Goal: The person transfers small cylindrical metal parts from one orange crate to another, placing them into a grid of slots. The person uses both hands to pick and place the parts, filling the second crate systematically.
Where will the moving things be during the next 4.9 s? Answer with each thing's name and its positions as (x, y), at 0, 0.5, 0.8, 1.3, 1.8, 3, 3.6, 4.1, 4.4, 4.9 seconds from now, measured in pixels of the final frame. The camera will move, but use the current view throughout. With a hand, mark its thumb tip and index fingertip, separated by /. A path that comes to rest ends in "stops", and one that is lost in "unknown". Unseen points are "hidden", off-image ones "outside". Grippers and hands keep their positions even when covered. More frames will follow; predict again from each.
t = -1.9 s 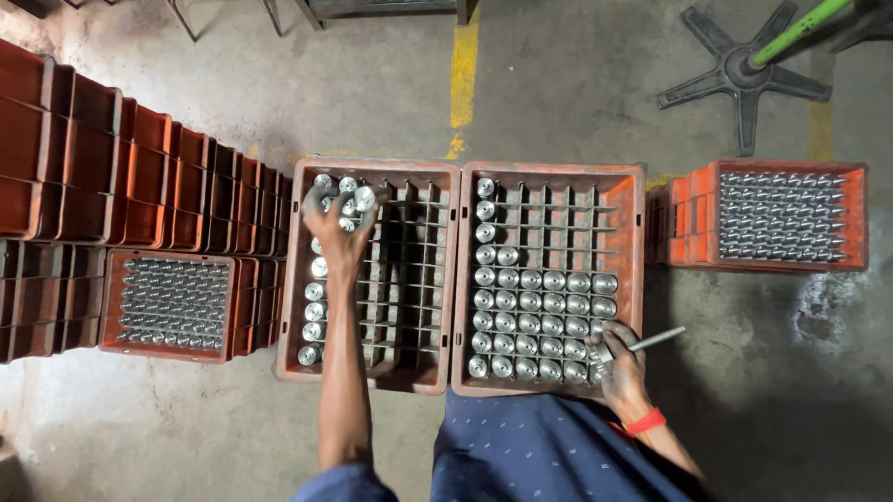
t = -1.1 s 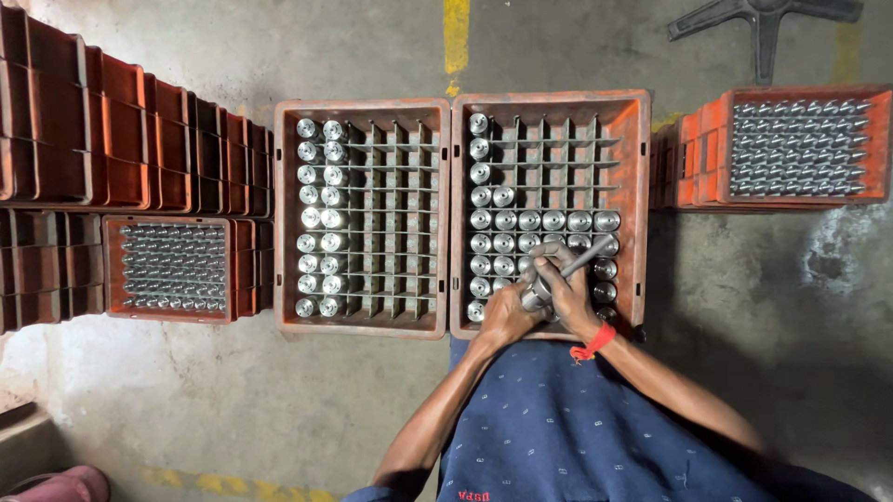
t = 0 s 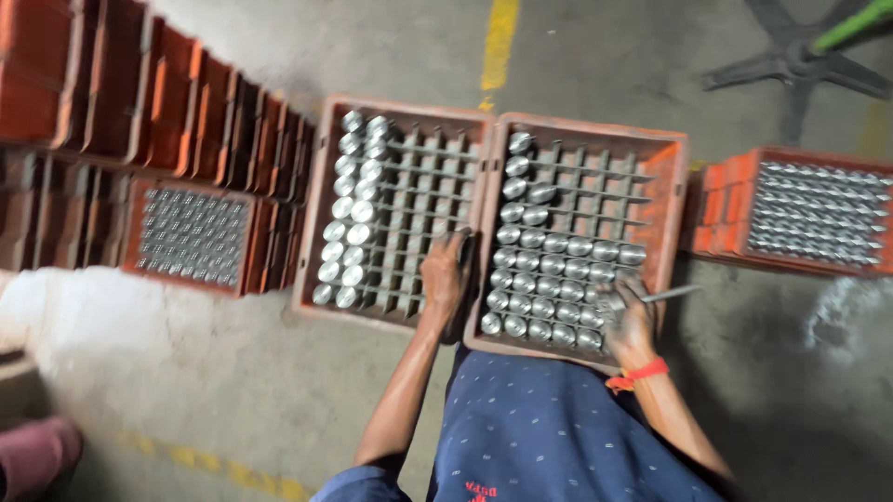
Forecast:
metal gauge tool with long handle: (643, 300) (623, 293) (621, 301) (598, 290) (590, 292) (637, 298) (597, 291) (593, 295) (651, 274) (641, 294)
cylindrical metal part: (352, 276) (350, 273) (352, 270) (441, 260) (549, 316) (540, 171) stops
cylindrical metal part: (346, 297) (346, 297) (346, 297) (346, 297) (346, 297) (342, 294) (438, 266) (551, 320) (536, 265) (543, 147)
left hand: (466, 254)/(464, 229) (363, 277)/(338, 252) (360, 273)/(342, 262) (465, 258)/(460, 257) (554, 335)/(548, 308) (338, 281)/(329, 272) (460, 269)/(455, 267) (555, 344)/(550, 329) (549, 281)/(527, 255) (515, 218)/(519, 199)
right hand: (616, 280)/(618, 273) (591, 283)/(589, 276) (587, 293)/(586, 285) (566, 287)/(562, 278) (552, 280)/(551, 275) (606, 288)/(605, 280) (564, 287)/(562, 277) (553, 287)/(552, 280) (619, 257)/(624, 249) (610, 280)/(612, 273)

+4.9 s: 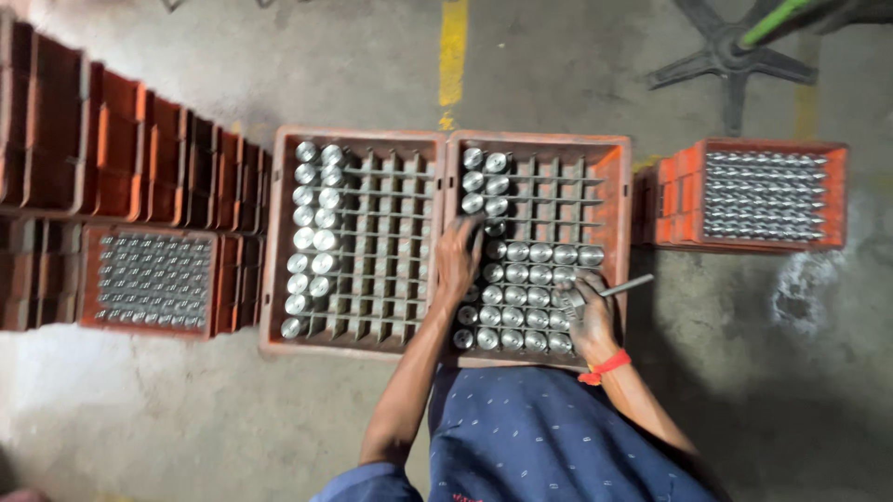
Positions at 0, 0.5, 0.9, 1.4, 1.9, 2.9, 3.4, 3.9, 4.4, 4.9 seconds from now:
metal gauge tool with long handle: (607, 291) (597, 287) (584, 301) (559, 291) (604, 272) (601, 290) (598, 312) (569, 288) (589, 282) (562, 282)
cylindrical metal part: (296, 304) (292, 300) (312, 309) (516, 324) (522, 300) (515, 227) stops
cylindrical metal part: (292, 328) (292, 328) (292, 328) (292, 328) (292, 328) (288, 323) (263, 334) (471, 318) (508, 307) (521, 319)
left hand: (478, 230)/(480, 212) (303, 304)/(282, 283) (339, 298)/(331, 288) (523, 341)/(518, 307) (538, 314)/(524, 284) (290, 309)/(265, 304) (275, 336)/(246, 330) (497, 338)/(473, 302) (511, 313)/(505, 289) (526, 344)/(522, 322)
right hand: (577, 281)/(578, 273) (567, 282)/(567, 276) (551, 297)/(550, 291) (522, 284)/(521, 279) (574, 262)/(573, 253) (570, 282)/(570, 277) (568, 305)/(565, 298) (536, 285)/(535, 278) (556, 274)/(555, 263) (532, 277)/(528, 269)

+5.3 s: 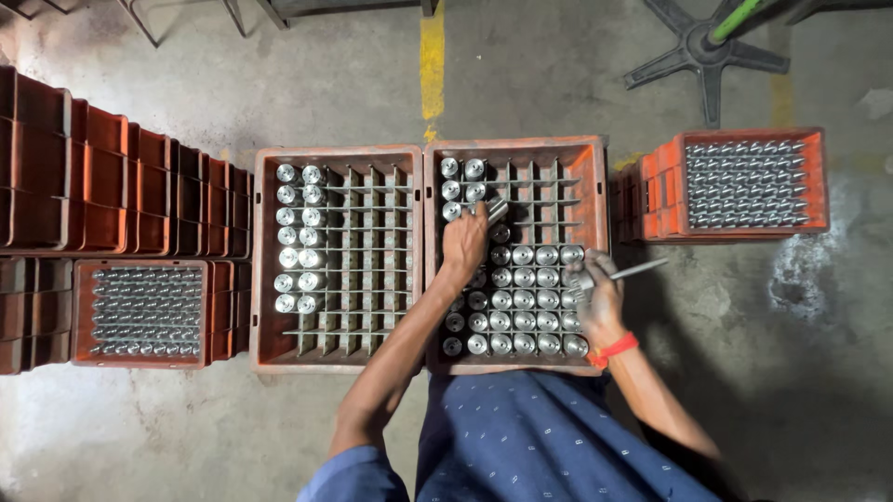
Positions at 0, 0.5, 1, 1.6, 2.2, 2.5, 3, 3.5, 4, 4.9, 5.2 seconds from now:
metal gauge tool with long handle: (614, 276) (606, 296) (592, 299) (548, 279) (610, 270) (591, 286) (595, 286) (566, 294) (545, 294) (592, 290) (596, 293)
cylindrical metal part: (306, 304) (306, 304) (301, 309) (503, 315) (492, 208) (496, 190) stops
cylindrical metal part: (285, 303) (285, 303) (285, 303) (285, 303) (285, 303) (285, 303) (283, 301) (367, 296) (509, 325) (495, 168) (495, 168)
left hand: (474, 220)/(477, 205) (406, 284)/(394, 260) (316, 311)/(289, 302) (514, 332)/(505, 309) (490, 228)/(482, 197) (477, 219)/(485, 190) (278, 294)/(271, 278) (386, 287)/(384, 288) (520, 343)/(514, 319) (457, 235)/(453, 224) (315, 286)/(294, 269)
right hand: (588, 260)/(589, 254) (574, 286)/(575, 278) (560, 293)/(558, 286) (516, 276)/(517, 269) (580, 257)/(582, 249) (563, 273)/(564, 266) (563, 279)/(563, 272) (535, 296)/(533, 289) (510, 290)/(508, 287) (562, 281)/(564, 272) (564, 283)/(564, 277)

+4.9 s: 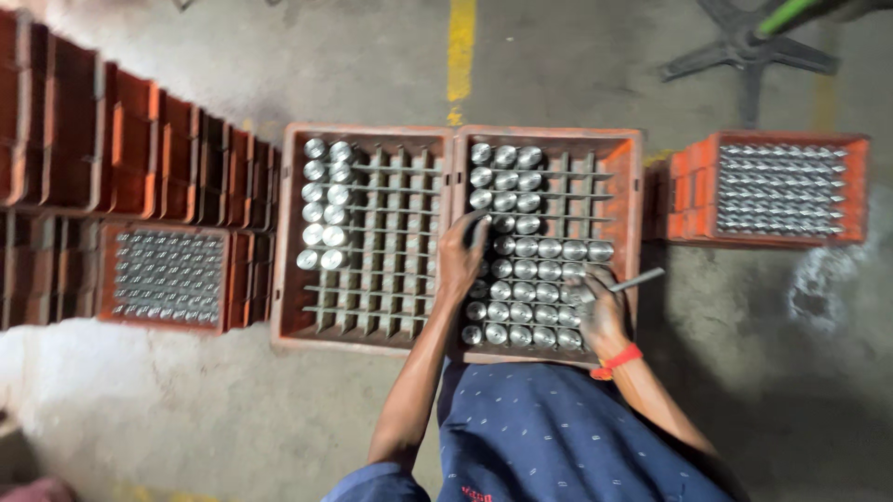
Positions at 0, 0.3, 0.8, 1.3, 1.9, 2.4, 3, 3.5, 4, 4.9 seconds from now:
metal gauge tool with long handle: (615, 287) (618, 290) (585, 289) (567, 289) (634, 278) (626, 295) (576, 293) (560, 288) (662, 270) (613, 293)
cylindrical metal part: (331, 259) (334, 255) (382, 267) (529, 317) (543, 225) stops
cylindrical metal part: (307, 259) (307, 259) (307, 259) (307, 259) (307, 259) (307, 260) (393, 277) (523, 316) (566, 236) (573, 225)
left hand: (482, 222)/(478, 210) (336, 263)/(316, 245) (405, 257)/(393, 255) (539, 336)/(532, 314) (516, 252)/(547, 220) (318, 250)/(288, 238) (407, 271)/(401, 264) (539, 331)/(524, 304) (554, 257)/(558, 220) (340, 248)/(319, 225)
right hand: (585, 276)/(587, 267) (586, 278)/(587, 271) (555, 286)/(552, 276) (532, 281)/(530, 276) (603, 263)/(607, 256) (594, 284)/(594, 276) (545, 290)/(543, 285) (526, 283)/(525, 277) (632, 251)/(635, 243) (581, 284)/(581, 277)

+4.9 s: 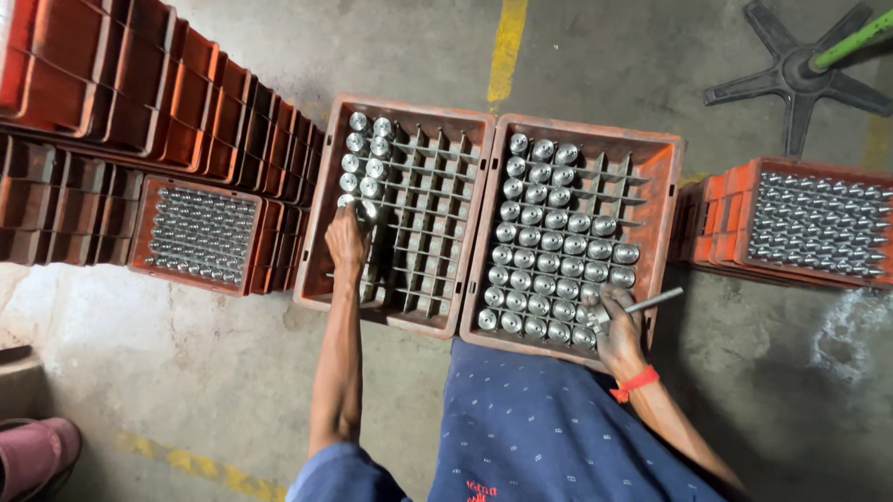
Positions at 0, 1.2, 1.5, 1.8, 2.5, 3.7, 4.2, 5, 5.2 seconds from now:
metal gauge tool with long handle: (635, 307) (674, 291) (693, 306) (678, 317) (631, 318) (662, 294) (657, 310) (603, 274) (591, 291)
cylindrical metal part: (364, 211) (561, 279) (624, 239) (631, 234) stops
cylindrical metal part: (346, 204) (346, 204) (346, 204) (346, 204) (347, 239) (578, 206) stops
cylindrical metal part: (368, 187) (368, 187) (368, 187) (368, 187) (368, 187) (368, 187) (369, 189) (538, 300) (547, 313)
left hand: (369, 227)/(352, 202) (569, 298)/(548, 269) (599, 255)/(633, 231) (481, 226)/(474, 212) (377, 236)/(350, 231) (549, 233)/(580, 202) (384, 186)/(357, 170) (548, 311)/(534, 285) (556, 333)/(549, 305)
right hand: (603, 293)/(603, 287) (642, 268)/(646, 262) (668, 283)/(671, 276) (648, 296)/(653, 290) (601, 306)/(602, 299) (632, 275)/(636, 268) (627, 293)/(629, 284) (567, 267)/(566, 257) (556, 278)/(555, 272)

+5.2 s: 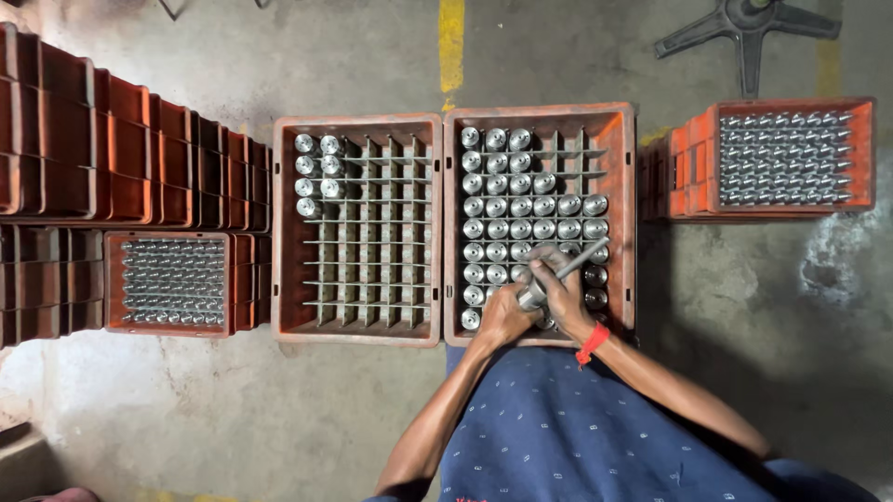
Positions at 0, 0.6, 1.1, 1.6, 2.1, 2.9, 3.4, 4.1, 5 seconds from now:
metal gauge tool with long handle: (568, 268) (642, 257) (641, 273) (606, 282) (575, 268) (644, 266) (637, 280) (580, 272) (636, 251)
cylindrical metal part: (530, 297) (569, 189) stops
cylindrical metal part: (307, 208) (307, 208) (306, 210) (313, 242) (534, 299) (592, 186) stops
cylindrical metal part: (329, 188) (329, 188) (329, 188) (329, 188) (329, 188) (329, 188) (332, 189) (430, 261) (517, 228)
left hand: (543, 315)/(532, 288) (548, 201)/(579, 177) (322, 192)/(291, 182) (333, 235)/(315, 228) (549, 320)/(540, 288) (576, 202)/(602, 173) (353, 184)/(324, 176) (441, 246)/(442, 245) (525, 238)/(504, 218)
right hand: (532, 261)/(530, 255) (613, 242)/(616, 236) (609, 262)/(610, 254) (576, 277)/(573, 269) (540, 263)/(539, 257) (613, 250)/(615, 243) (606, 270)/(606, 264) (552, 270)/(551, 264) (603, 237)/(607, 228)

